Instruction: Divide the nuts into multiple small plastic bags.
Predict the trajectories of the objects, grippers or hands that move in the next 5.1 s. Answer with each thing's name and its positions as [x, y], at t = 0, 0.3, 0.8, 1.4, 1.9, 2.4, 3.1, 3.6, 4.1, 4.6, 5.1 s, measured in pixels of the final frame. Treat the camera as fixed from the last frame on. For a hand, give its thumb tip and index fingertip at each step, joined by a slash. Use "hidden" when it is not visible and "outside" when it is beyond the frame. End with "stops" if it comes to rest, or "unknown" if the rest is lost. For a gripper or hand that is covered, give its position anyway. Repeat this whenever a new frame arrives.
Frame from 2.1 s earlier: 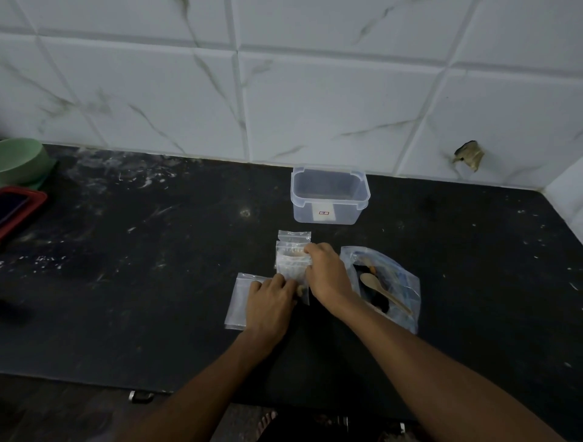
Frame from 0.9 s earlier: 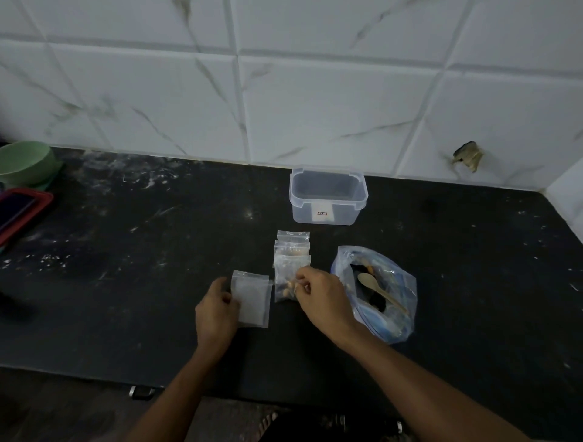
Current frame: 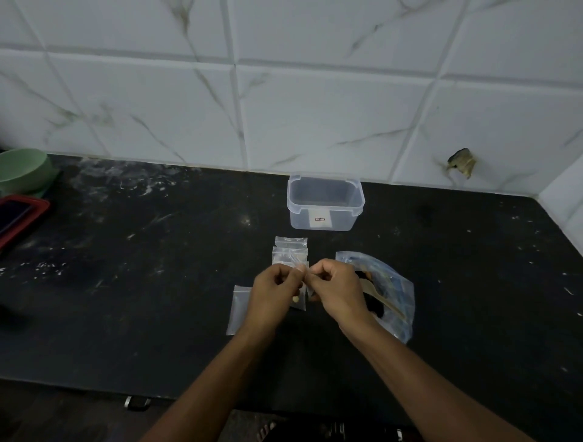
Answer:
small wooden spoon: [380, 298] [380, 298] [380, 298] hidden hidden [376, 297] [385, 304] [379, 310] [385, 299] [377, 286] [371, 282]
small clear zip bag: [304, 284] [304, 283] [315, 278] [319, 286] [319, 290] [338, 316] [349, 322] [352, 323] [340, 308] [343, 301] [342, 296]
left hand: [301, 266]/[305, 277] [297, 269]/[302, 276] [300, 272]/[298, 282] [334, 306]/[314, 254] [342, 309]/[322, 266] [354, 333]/[344, 290] [364, 343]/[354, 298] [370, 344]/[358, 301] [356, 323]/[345, 287] [359, 313]/[340, 275] [360, 304]/[340, 274]
right hand: [303, 270]/[303, 278] [302, 279]/[302, 278] [326, 271]/[326, 274] [323, 271]/[328, 273] [362, 268]/[361, 271] [390, 299]/[391, 299] [398, 297]/[389, 299] [387, 306]/[381, 309] [405, 299]/[397, 302] [397, 284]/[389, 285] [392, 293]/[389, 291]

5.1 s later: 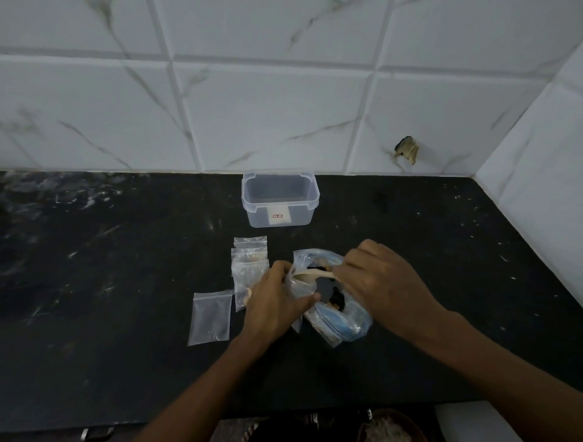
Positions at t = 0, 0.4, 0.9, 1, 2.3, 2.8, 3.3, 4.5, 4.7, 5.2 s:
small wooden spoon: [322, 273] [353, 293] [342, 294] [345, 285] [341, 265] [322, 271] [348, 282] [341, 290] [346, 282] [325, 272]
small clear zip bag: [300, 290] [302, 311] [307, 311] [306, 310] [306, 290] [305, 284] [303, 307] [305, 304] [301, 300] [303, 291]
left hand: [318, 295]/[298, 268] [324, 318]/[305, 292] [327, 321]/[308, 295] [326, 321]/[308, 293] [324, 297]/[299, 263] [324, 289]/[300, 262] [325, 313]/[303, 289] [323, 310]/[308, 288] [318, 307]/[303, 282] [322, 297]/[300, 269]
right hand: [344, 281]/[341, 280] [376, 304]/[369, 299] [363, 306]/[354, 297] [367, 295]/[361, 287] [368, 261]/[359, 263] [352, 288]/[343, 281] [359, 280]/[357, 284] [358, 288]/[352, 292] [372, 283]/[364, 285] [343, 271]/[336, 269]

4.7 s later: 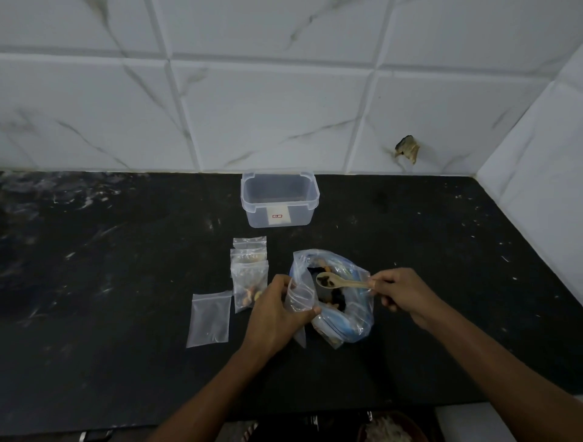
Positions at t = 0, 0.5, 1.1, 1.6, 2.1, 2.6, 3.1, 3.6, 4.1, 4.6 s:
small wooden spoon: [346, 283] [325, 273] [349, 271] [341, 292] stops
small clear zip bag: [301, 302] [302, 293] [290, 289] [289, 291] [277, 289] [252, 302] [243, 303] stops
left hand: [318, 309]/[303, 284] [322, 299]/[300, 271] [312, 292]/[290, 267] [314, 295]/[285, 265] [308, 288]/[277, 262] [242, 284]/[249, 287] [235, 285]/[238, 291] [236, 271]/[242, 275] [209, 283]/[206, 282] [211, 317]/[191, 312]
right hand: [373, 284]/[364, 286] [343, 273]/[336, 271] [372, 270]/[367, 272] [356, 290]/[359, 286] [291, 284]/[293, 292] [270, 279]/[266, 284] [259, 281]/[257, 285] [261, 282]/[257, 264] [248, 313]/[246, 304] [249, 304]/[248, 305]

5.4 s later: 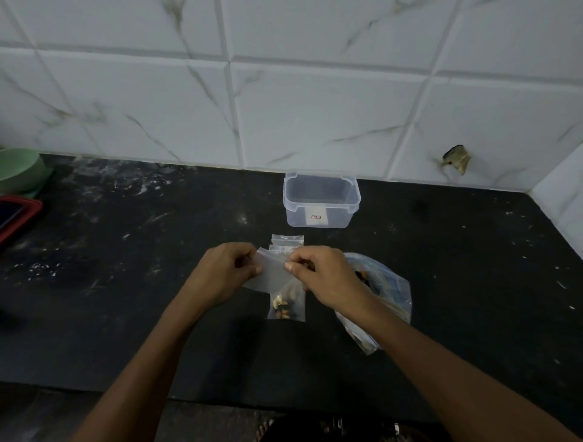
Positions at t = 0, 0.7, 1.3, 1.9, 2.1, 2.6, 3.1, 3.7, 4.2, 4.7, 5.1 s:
small wooden spoon: [377, 298] [377, 298] [377, 298] [377, 298] [377, 298] [377, 298] [375, 296] [388, 296] [389, 299] [389, 284] [379, 304]
small clear zip bag: [268, 272] [363, 262] [385, 281] [382, 285] [382, 283] [366, 282] [363, 307] [366, 325] [371, 326] [371, 325] [385, 328]
left hand: [259, 264]/[258, 267] [335, 253]/[338, 269] [365, 269]/[350, 279] [343, 277]/[343, 269] [376, 315]/[361, 249] [368, 305]/[348, 263] [364, 335]/[345, 281] [372, 359]/[357, 301] [374, 356]/[359, 301] [375, 353]/[362, 305] [389, 353]/[377, 309]
right hand: [286, 263]/[282, 267] [347, 265]/[344, 270] [365, 269]/[366, 273] [365, 274]/[363, 279] [363, 275]/[365, 277] [373, 260]/[371, 264] [384, 305]/[386, 299] [402, 286]/[393, 285] [400, 299]/[391, 290] [399, 293]/[395, 289] [392, 302]/[383, 310]

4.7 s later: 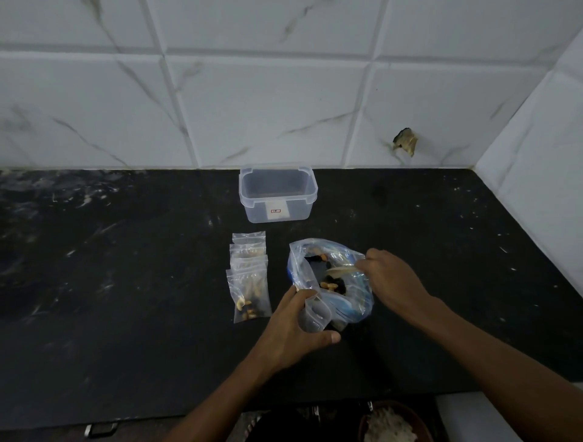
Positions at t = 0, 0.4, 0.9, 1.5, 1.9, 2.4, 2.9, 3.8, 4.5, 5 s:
small wooden spoon: [350, 270] [342, 290] [346, 278] [335, 265] [353, 261] [339, 292] [348, 283] [322, 270] [342, 279] [344, 287]
small clear zip bag: [314, 315] [325, 316] [307, 303] [310, 275] [304, 288] [312, 305] [302, 297] [308, 280] [313, 307] [320, 310]
left hand: [338, 338]/[323, 294] [350, 336]/[337, 295] [326, 319]/[307, 275] [332, 283]/[308, 252] [329, 302]/[304, 272] [336, 320]/[318, 290] [325, 312]/[304, 278] [334, 293]/[309, 263] [338, 322]/[317, 289] [342, 325]/[322, 288]
right hand: [359, 277]/[356, 273] [354, 286]/[347, 295] [370, 278]/[360, 278] [353, 266]/[345, 268] [368, 255]/[365, 259] [349, 289]/[341, 294] [370, 282]/[360, 283] [342, 287]/[339, 286] [351, 276]/[345, 272] [360, 281]/[356, 291]

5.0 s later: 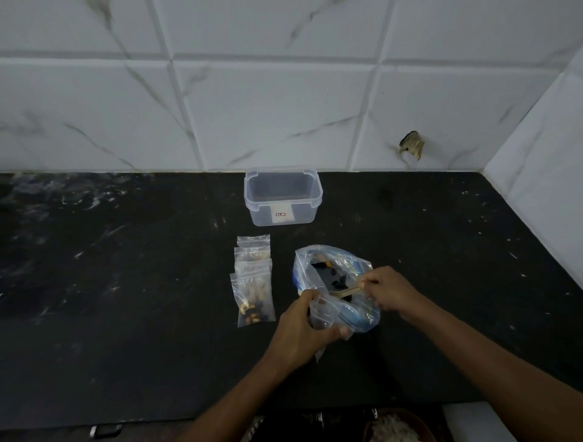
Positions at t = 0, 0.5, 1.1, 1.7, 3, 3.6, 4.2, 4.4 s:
small wooden spoon: [348, 292] [352, 267] [318, 270] [357, 267] hidden hidden hidden hidden
small clear zip bag: [323, 315] [308, 290] [307, 274] [302, 274] [302, 272] [315, 284] [312, 294] [309, 296]
left hand: [346, 330]/[326, 293] [329, 303]/[307, 271] [332, 285]/[308, 259] [325, 281]/[301, 257] [329, 284]/[298, 255] [298, 271]/[306, 273] [301, 275]/[302, 277] [302, 277]/[304, 279]
right hand: [365, 286]/[361, 297] [378, 261]/[367, 264] [337, 290]/[333, 281] [372, 262]/[367, 268] [308, 281]/[311, 264] [330, 274]/[325, 282] [322, 279]/[317, 282] [317, 283]/[312, 279]

